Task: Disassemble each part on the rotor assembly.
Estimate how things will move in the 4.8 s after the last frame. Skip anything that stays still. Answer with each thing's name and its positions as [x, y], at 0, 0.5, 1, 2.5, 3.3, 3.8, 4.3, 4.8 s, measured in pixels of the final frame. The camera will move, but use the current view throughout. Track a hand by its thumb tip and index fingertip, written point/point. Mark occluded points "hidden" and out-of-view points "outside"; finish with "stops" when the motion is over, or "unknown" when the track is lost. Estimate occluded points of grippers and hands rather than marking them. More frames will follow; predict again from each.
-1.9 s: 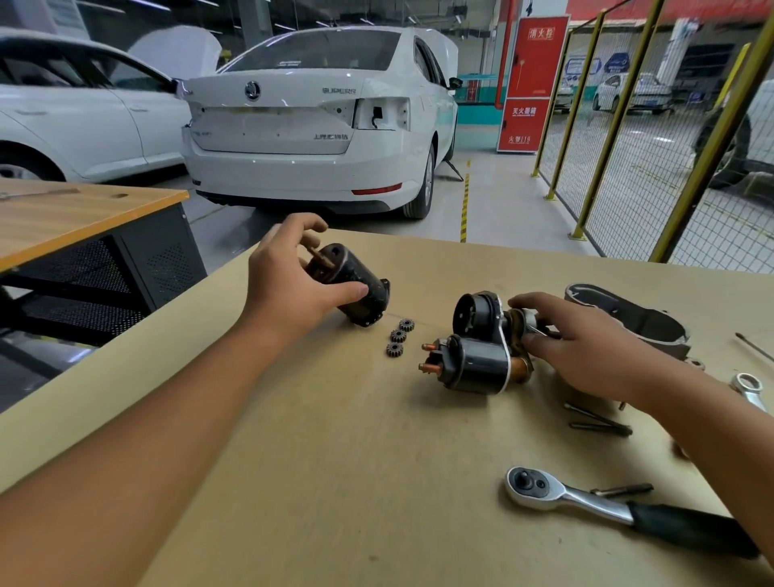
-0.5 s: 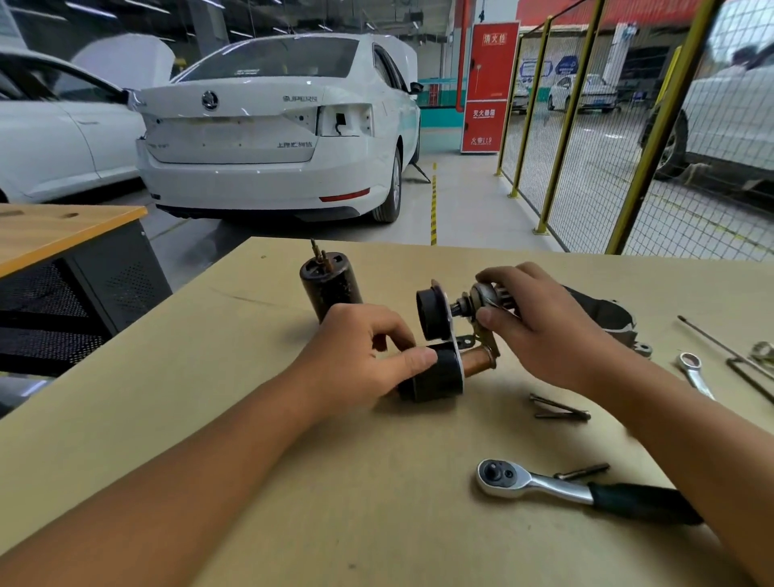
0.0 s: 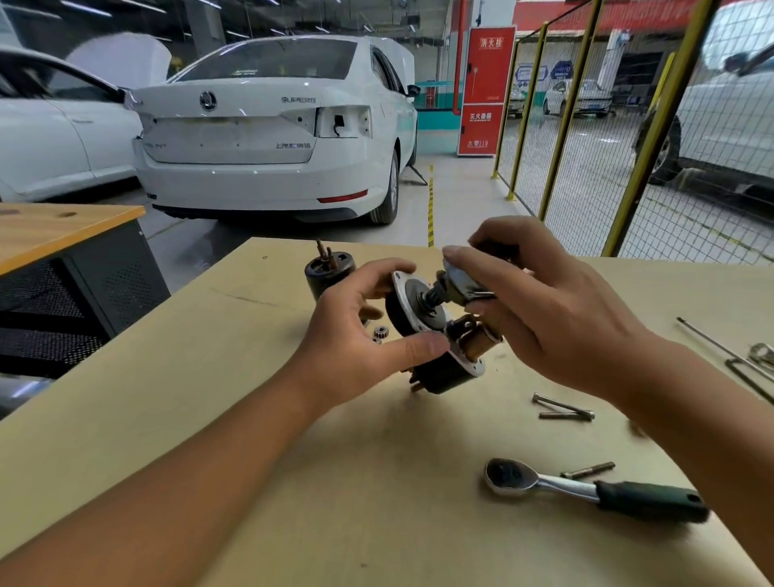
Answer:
starter drive and solenoid assembly: [435, 333] [432, 341] [425, 328] [396, 331] [404, 343] [418, 353] [423, 357] [436, 361]
tan plastic shift fork: [481, 318] [477, 333] [450, 317] [410, 310] [429, 286] [472, 303] [458, 310] [449, 322]
copper solenoid plunger: [479, 341] [477, 352] hidden hidden [480, 304] [517, 311] [501, 323] hidden
silver hex key: [481, 294] [484, 294] [487, 330] hidden [524, 373] [525, 396] [519, 403] [529, 400]
left hand: [442, 341]/[416, 270] [442, 366]/[422, 291] [419, 348]/[411, 290] [369, 277]/[382, 254] [375, 276]/[387, 270] [402, 314]/[400, 310] [401, 315]/[403, 329] [406, 306]/[396, 327]
right hand: [477, 290]/[454, 248] [459, 294]/[443, 256] [448, 337]/[448, 313] [430, 332]/[429, 314] [473, 259]/[454, 279] [506, 286]/[511, 309] [477, 297]/[473, 307] [470, 294]/[469, 309]

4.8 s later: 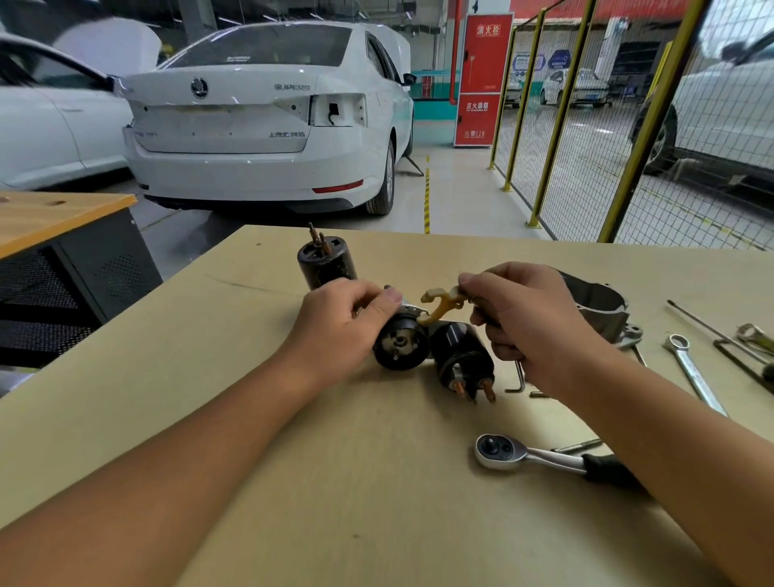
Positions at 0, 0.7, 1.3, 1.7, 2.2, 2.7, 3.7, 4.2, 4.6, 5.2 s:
tan plastic shift fork: [441, 303] [418, 287] [406, 279] [405, 272] [404, 255] [361, 280] [491, 314] [502, 334] stops
copper solenoid plunger: hidden hidden [471, 299] [468, 295] [467, 283] [512, 283] [523, 325] stops
silver hex key: [520, 378] [516, 369] [513, 375] [494, 381] [451, 369] [565, 352] hidden hidden [587, 336] [577, 355]
left hand: [398, 287]/[389, 309] [416, 288]/[427, 272] [390, 251]/[417, 264] [383, 245]/[417, 260] [378, 245]/[414, 251] [368, 276]/[370, 281] [493, 318]/[494, 305] [418, 291]/[374, 280] [430, 291]/[392, 320] [433, 331]/[389, 314]
right hand: [463, 275]/[461, 290] [451, 257]/[452, 278] [464, 252]/[442, 275] [462, 263]/[443, 270] [466, 257]/[457, 254] [492, 252]/[499, 252] [510, 289]/[518, 290] [526, 223]/[515, 255] [587, 243]/[564, 289] [616, 346]/[610, 331]

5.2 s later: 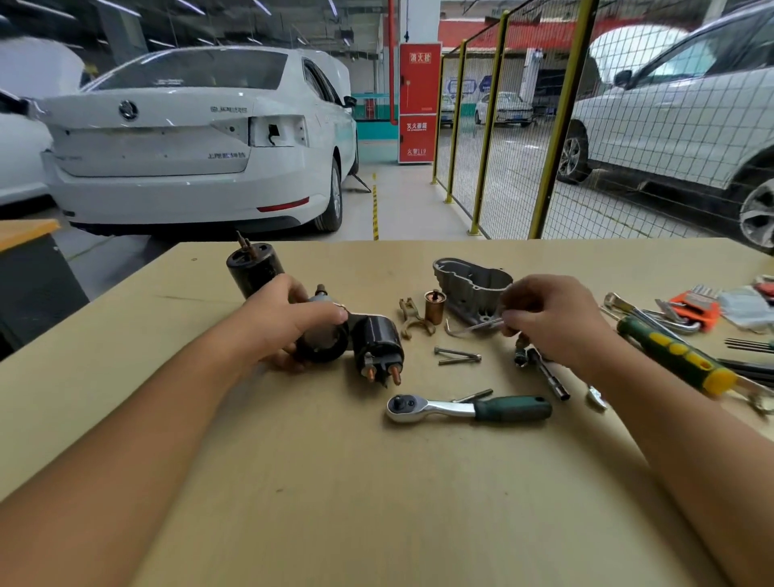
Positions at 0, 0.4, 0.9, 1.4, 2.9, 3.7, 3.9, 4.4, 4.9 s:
starter drive and solenoid assembly: [351, 335] [347, 339] [353, 302] [345, 318] [386, 303] [378, 289] [352, 284] [362, 294] [365, 297]
silver hex key: [474, 327] [478, 343] stops
left hand: [347, 314]/[314, 307] [340, 314]/[327, 326] [351, 319]/[323, 263] [357, 362]/[343, 272] [394, 334]/[355, 254] [406, 327]/[420, 328] [372, 315]/[373, 339] [378, 321]/[374, 345] [383, 319]/[381, 345]
right hand: [505, 317]/[499, 305] [513, 303]/[514, 299] [583, 308]/[609, 307] [501, 311]/[520, 315] [390, 371]/[404, 309] [395, 378]/[408, 323] [517, 309]/[524, 301] [526, 347]/[549, 345] [542, 333]/[548, 337]

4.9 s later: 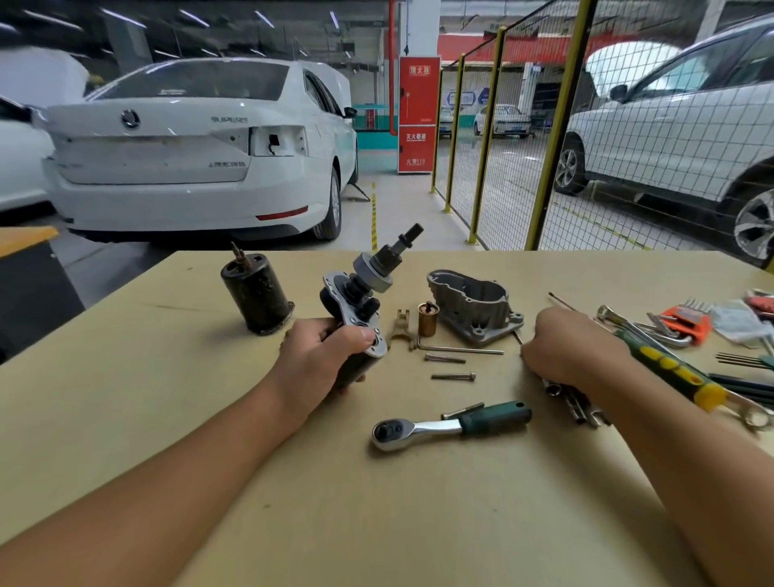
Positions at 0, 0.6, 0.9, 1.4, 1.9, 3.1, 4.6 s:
starter drive and solenoid assembly: [357, 309] [345, 299] [344, 302] [339, 297] [334, 297] [367, 308] [370, 314]
silver hex key: [460, 350] [460, 350] [449, 349] [443, 346] [452, 333] [434, 304] [435, 308]
left hand: [373, 331]/[371, 357] [364, 324]/[365, 343] [364, 322]/[369, 347] [354, 320]/[360, 344] [345, 321]/[357, 343] [370, 354]/[393, 353] [371, 351]/[390, 356]
right hand: [535, 345]/[541, 349] [549, 341]/[552, 347] [470, 342]/[472, 329] [465, 345]/[468, 332] [484, 337]/[482, 337] [390, 333]/[395, 335] [400, 327]/[401, 338]

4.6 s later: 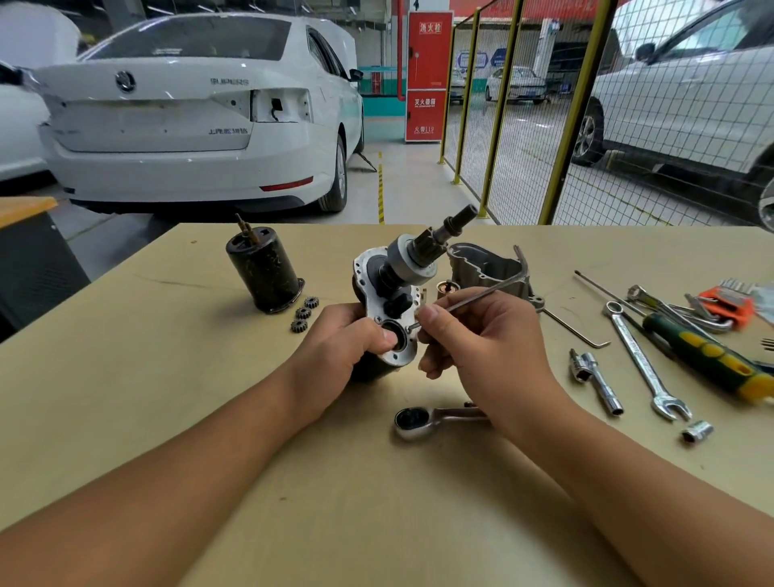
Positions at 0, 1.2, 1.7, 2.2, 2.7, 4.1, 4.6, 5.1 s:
starter drive and solenoid assembly: [392, 297] [415, 301] [407, 298] [393, 313] [383, 321] [378, 310] stops
silver hex key: [478, 295] [536, 308] [517, 361] stops
green and yellow screwdriver: [692, 351] [692, 351] [690, 350] [689, 349] [509, 294] [514, 361] stops
left hand: [393, 338]/[412, 341] [421, 347]/[397, 361] [441, 372]/[419, 347] [404, 388]/[391, 350] [389, 391]/[354, 357] [373, 319]/[366, 316] [375, 324]/[380, 323] [372, 323]/[381, 323]
right hand: [423, 310]/[424, 322] [522, 340]/[558, 350] [541, 309]/[570, 310] [666, 349]/[707, 337] [520, 329]/[519, 304] [541, 386]/[511, 349] [546, 393]/[516, 353] [542, 398]/[521, 353]

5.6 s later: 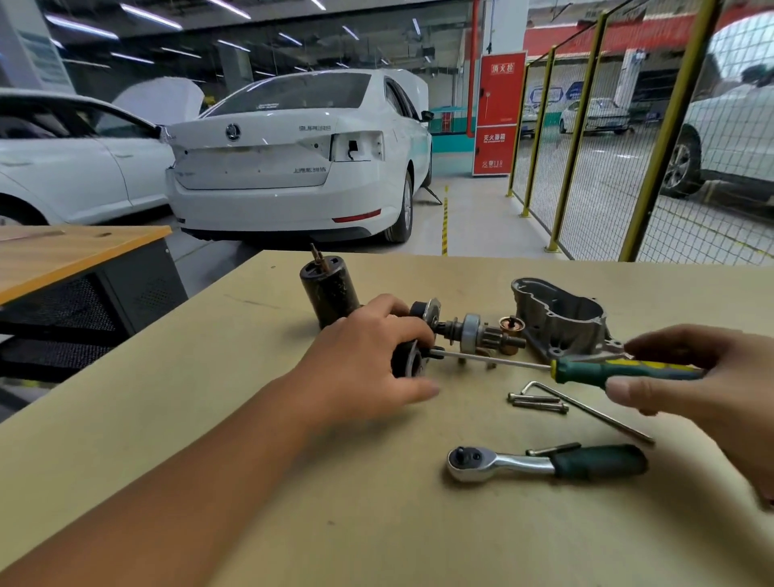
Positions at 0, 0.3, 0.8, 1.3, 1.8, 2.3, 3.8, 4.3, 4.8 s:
left hand: [440, 380]/[435, 342] [429, 394]/[420, 308] [427, 390]/[393, 352] [423, 380]/[394, 355] [420, 376]/[395, 356] [423, 393]/[400, 360] [426, 353]/[429, 319] [411, 343]/[408, 314] [417, 346]/[402, 300]
right hand: [645, 406]/[643, 353] [646, 339]/[615, 382] [629, 337]/[602, 372] [620, 351]/[603, 379] [611, 363]/[608, 362] [635, 370]/[618, 356] [642, 388]/[618, 361] [627, 374]/[620, 357] [619, 376]/[609, 348]

